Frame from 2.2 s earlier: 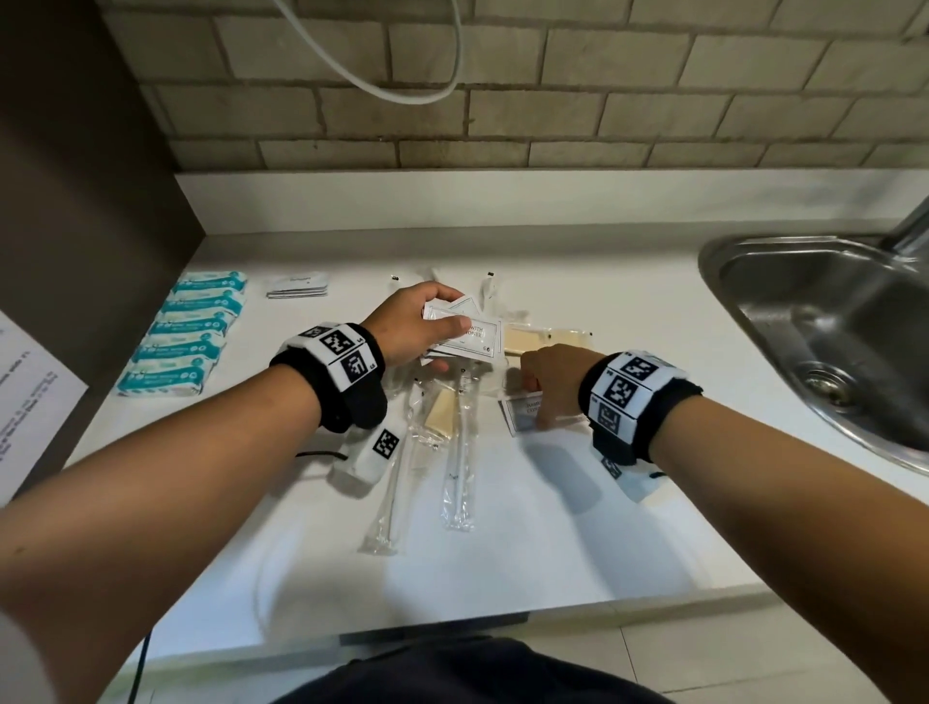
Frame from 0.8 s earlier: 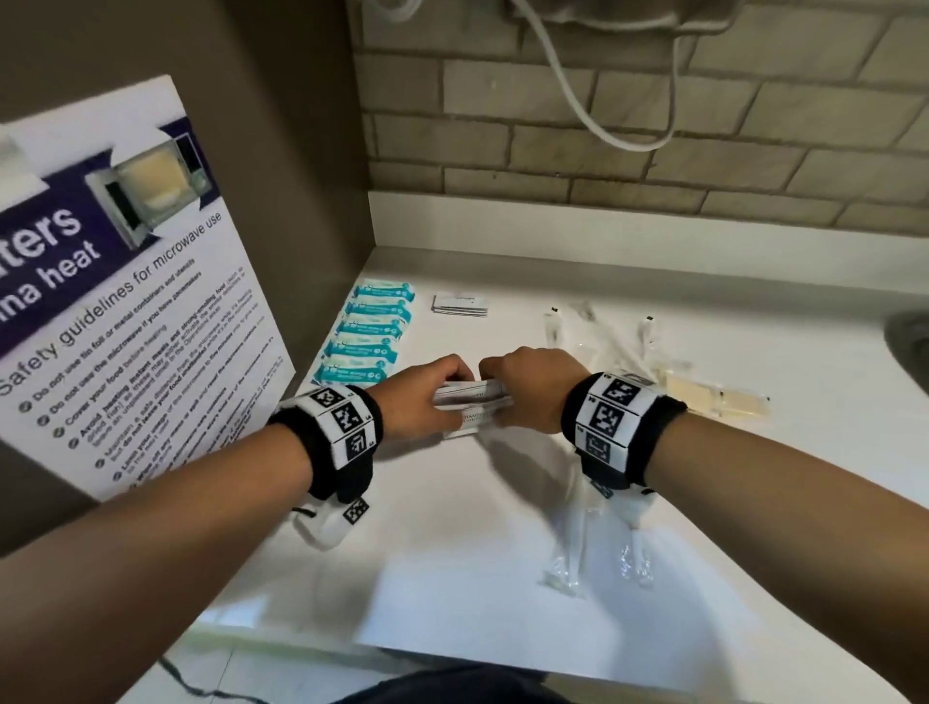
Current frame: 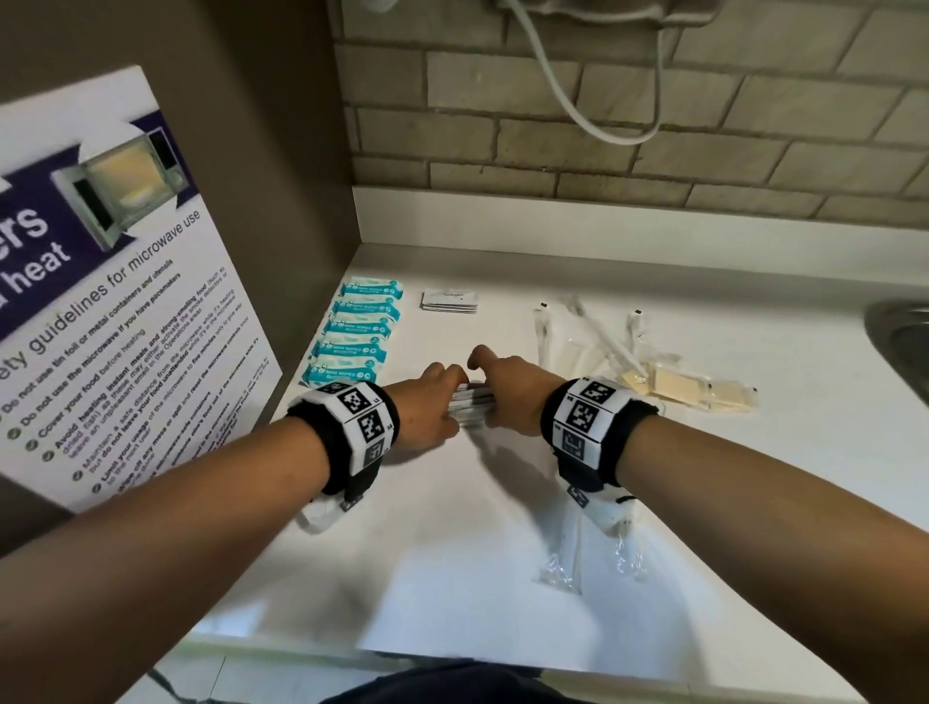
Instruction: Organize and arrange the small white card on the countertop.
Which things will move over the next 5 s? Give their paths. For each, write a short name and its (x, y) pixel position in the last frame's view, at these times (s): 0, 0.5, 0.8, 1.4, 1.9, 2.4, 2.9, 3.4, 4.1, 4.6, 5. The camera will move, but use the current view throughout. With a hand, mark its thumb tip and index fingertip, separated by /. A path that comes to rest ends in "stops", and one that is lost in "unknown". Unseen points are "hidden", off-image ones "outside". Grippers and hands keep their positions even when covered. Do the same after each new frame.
stack of white shampoo sachets: (469, 402) (469, 394) (465, 395) (467, 393) (465, 392) (464, 393) (454, 368) (449, 353) stops
left hand: (453, 422)/(461, 392) (450, 405)/(455, 389) (448, 400)/(449, 366) (448, 397)/(449, 396) (460, 416)/(461, 391) (459, 413)/(453, 397) (429, 369)/(435, 350) (428, 347)/(434, 344) (433, 378)/(447, 334) (428, 389)/(435, 354) (424, 387)/(432, 348)
right hand: (490, 416)/(474, 369) (486, 409)/(483, 384) (491, 410)/(493, 398) (491, 404)/(493, 393) (477, 404)/(484, 391) (473, 417)/(483, 400) (480, 384)/(492, 376) (473, 369)/(483, 377) (462, 388)/(465, 346) (463, 388)/(470, 362) (461, 387)/(467, 359)

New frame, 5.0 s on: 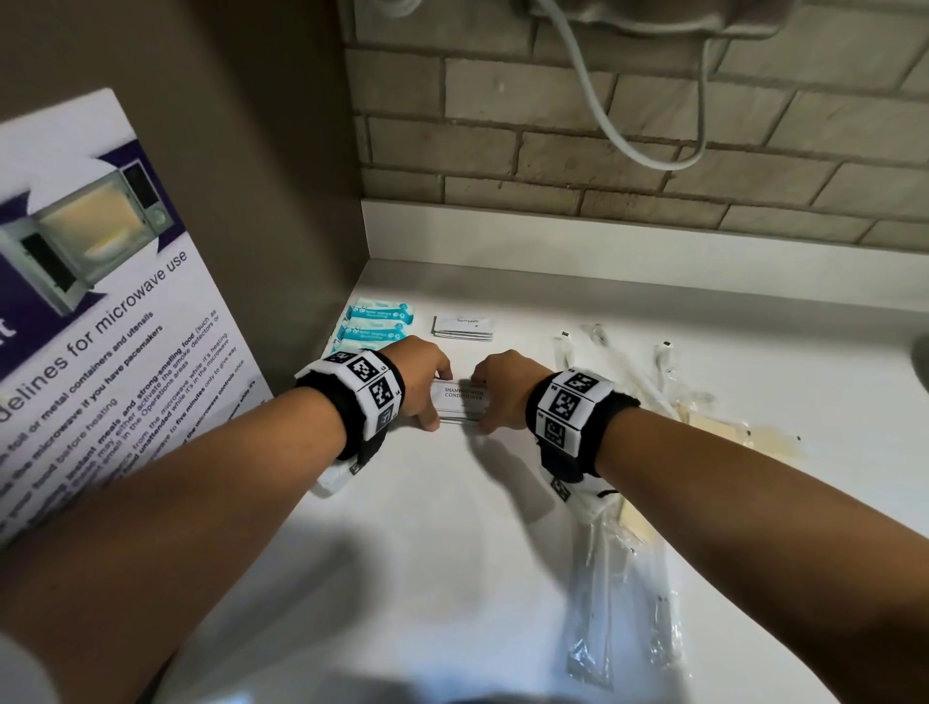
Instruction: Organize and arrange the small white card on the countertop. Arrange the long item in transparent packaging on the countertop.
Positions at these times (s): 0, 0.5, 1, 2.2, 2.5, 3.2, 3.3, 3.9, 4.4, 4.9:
stack of white shampoo sachets: (459, 402) (459, 400) (492, 408) stops
bunch of wrapped toothbrushes: (621, 581) (621, 581) (621, 581) (632, 526) (618, 507) (627, 400) (616, 389) (582, 353) (600, 368) (549, 365)
single wrapped toothbrush: (665, 370) (665, 370) (665, 370) (665, 370) (665, 370) (665, 370) (665, 370) (664, 366) (658, 349) hidden
wrapped beige soap bar: (636, 521) (636, 521) (636, 521) (636, 521) (632, 505) (625, 508) (627, 505) (616, 505) (616, 505) (606, 508)
left hand: (436, 428)/(445, 382) (437, 429)/(444, 379) (546, 345)/(534, 346) (626, 550)/(571, 531) (598, 517)/(577, 509) (679, 375)/(642, 374) (678, 370)/(626, 365) (618, 347)/(600, 336) (647, 358)/(615, 342) (600, 357)/(555, 324)
right hand: (476, 430)/(482, 396) (481, 431)/(478, 388) (634, 362)/(636, 343) (689, 563)/(746, 571) (653, 547)/(693, 559) (649, 417)/(655, 390) (632, 432)/(635, 387) (652, 393)/(673, 369) (661, 366)/(679, 338) (605, 556)/(569, 443)

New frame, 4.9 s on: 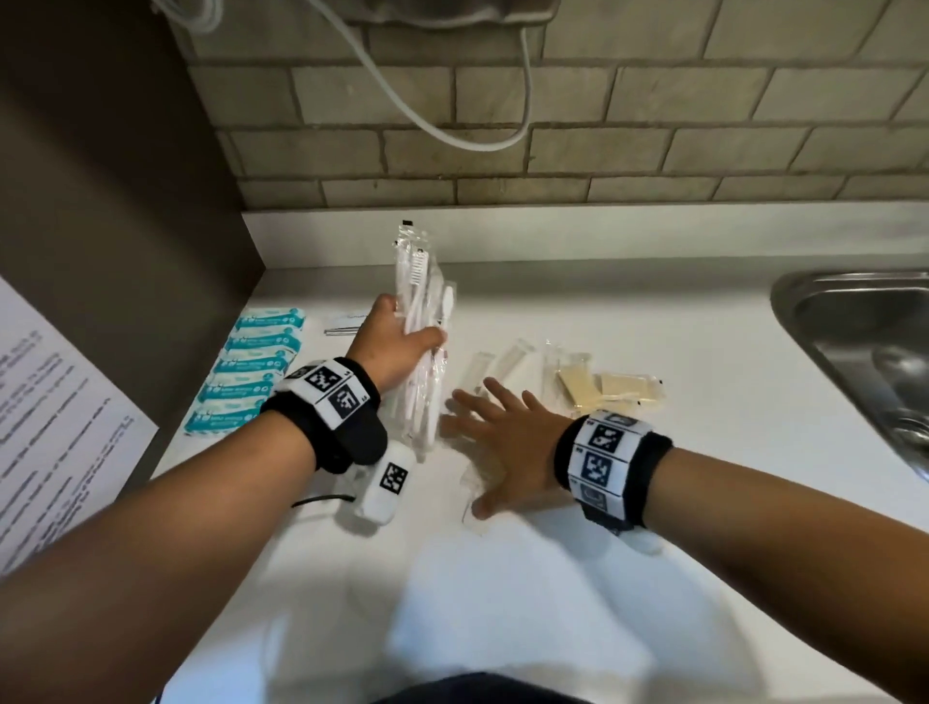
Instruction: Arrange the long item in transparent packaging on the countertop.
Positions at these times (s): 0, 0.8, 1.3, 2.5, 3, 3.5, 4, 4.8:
bunch of wrapped toothbrushes: (420, 345) (488, 352) (487, 367) (465, 365) (459, 374) (483, 379) (491, 360) (491, 360)
stack of wrapped beige soap bars: (599, 386) (651, 380) (689, 390) (689, 390) (689, 390) (689, 390) (687, 417) (721, 424)
wrapped white combs: (496, 366) (599, 352) (609, 349) stops
left hand: (452, 330)/(419, 306) (510, 339)/(479, 324) (514, 356)/(488, 348) (443, 336)/(441, 358) (417, 360)/(398, 331) (460, 344)/(445, 324) (638, 392)/(630, 377) (681, 420)/(682, 402)
right hand: (472, 512)/(440, 415) (556, 430)/(546, 372) (522, 400)/(525, 377) (474, 399)/(465, 353) (460, 401)/(445, 380) (513, 385)/(502, 351) (673, 391)/(640, 370) (721, 431)/(718, 405)

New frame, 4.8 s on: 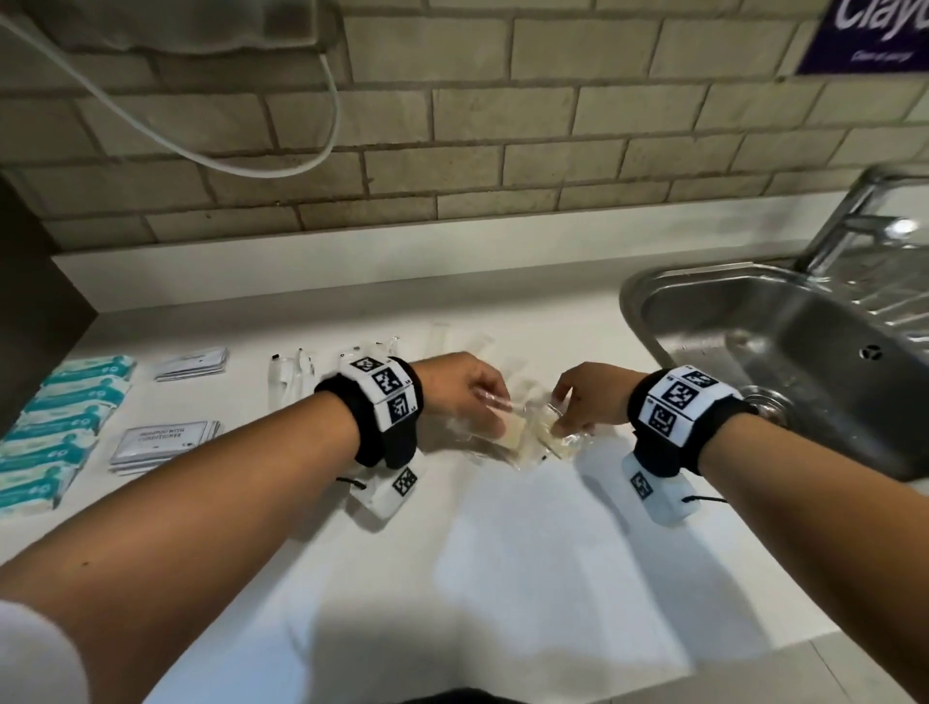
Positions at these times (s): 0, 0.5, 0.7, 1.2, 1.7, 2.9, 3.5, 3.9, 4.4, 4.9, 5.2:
stack of wrapped beige soap bars: (525, 431) (524, 445) (515, 456) (516, 467) (430, 490) (395, 522) (398, 520) (389, 517) (371, 515) (369, 504) (379, 513)
left hand: (502, 430)/(505, 411) (510, 468)/(504, 423) (508, 469)/(508, 429) (500, 452)/(498, 428) (445, 436)/(457, 445) (389, 534)/(401, 482) (389, 529)/(392, 489) (383, 529)/(386, 487) (381, 538)/(370, 485) (382, 531)/(363, 487) (383, 527)/(373, 486)
right hand: (551, 434)/(555, 408) (552, 444)/(559, 413) (556, 427)/(553, 394) (549, 478)/(533, 451) (448, 487)/(453, 439) (420, 533)/(416, 488) (411, 549)/(431, 488) (440, 511)/(429, 503) (419, 476)/(424, 491) (419, 478)/(403, 455) (419, 513)/(412, 480)

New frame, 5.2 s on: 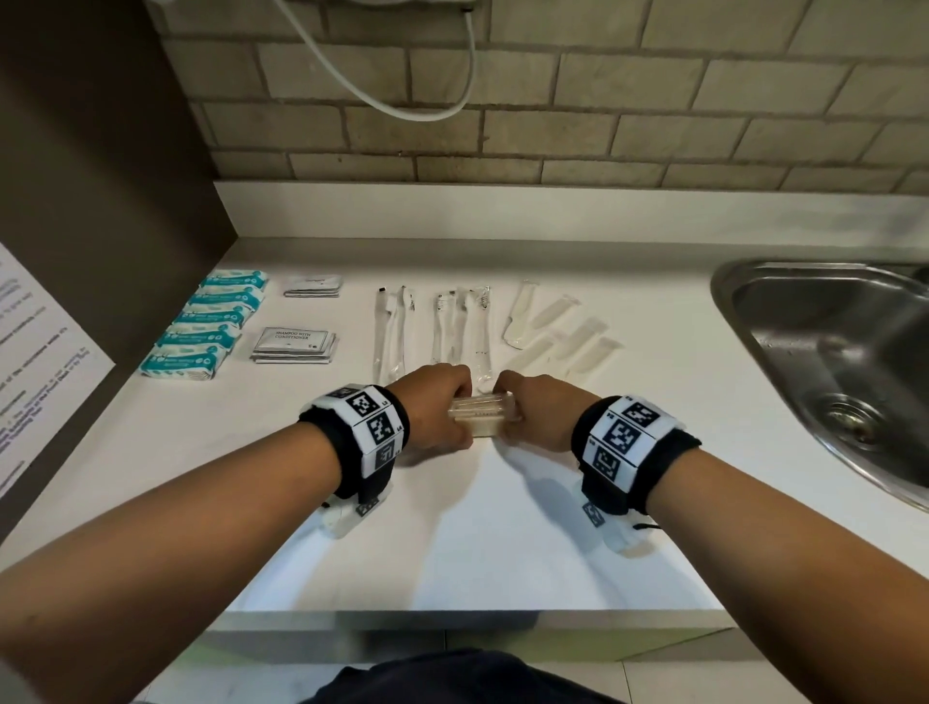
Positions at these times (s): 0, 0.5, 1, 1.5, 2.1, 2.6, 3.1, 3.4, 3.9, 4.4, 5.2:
stack of wrapped beige soap bars: (482, 412) (483, 420) (479, 416) (412, 343) (299, 291) (296, 306) (298, 308) (298, 305) (269, 245) (276, 262) (288, 257)
wrapped beige soap bar: hidden hidden hidden hidden hidden hidden hidden hidden (298, 314) (297, 314) (288, 260)
left hand: (472, 437)/(466, 403) (483, 445)/(478, 411) (466, 428)/(461, 405) (398, 351)/(398, 331) (286, 290)/(277, 287) (285, 305)/(280, 313) (282, 305)/(278, 296) (299, 295)/(284, 295) (261, 236)/(253, 233) (269, 260)/(266, 261) (270, 254)/(287, 237)
right hand: (506, 429)/(500, 403) (494, 449)/(493, 415) (493, 442)/(497, 414) (425, 360)/(441, 342) (309, 298)/(327, 296) (305, 312)/(318, 311) (310, 311)/(325, 313) (314, 309)/(326, 316) (321, 308)/(317, 298) (321, 324)/(314, 310) (303, 269)/(305, 256)

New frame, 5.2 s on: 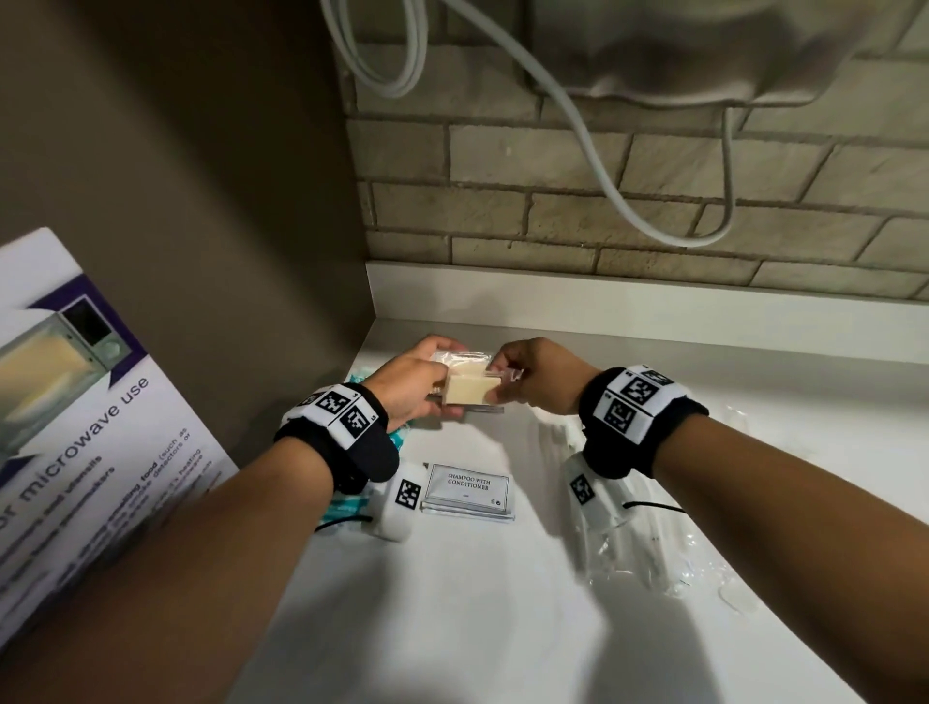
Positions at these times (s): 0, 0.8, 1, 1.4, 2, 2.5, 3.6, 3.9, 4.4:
stack of wrapped beige soap bars: (467, 380) (475, 425) (475, 432) (477, 432) (475, 429) (469, 421) (464, 438) (463, 439) (477, 443)
left hand: (445, 374)/(464, 353) (461, 438)/(470, 408) (462, 446)/(470, 417) (465, 451)/(471, 424) (457, 437)/(460, 402) (459, 417)/(444, 384) (453, 428)/(435, 398) (452, 427)/(434, 394) (512, 401)/(501, 385)
right hand: (488, 400)/(489, 383) (485, 444)/(490, 420) (483, 459)/(484, 427) (481, 460)/(482, 430) (483, 454)/(485, 416) (482, 434)/(488, 407) (482, 447)/(508, 406) (476, 442)/(513, 412) (568, 426)/(570, 420)

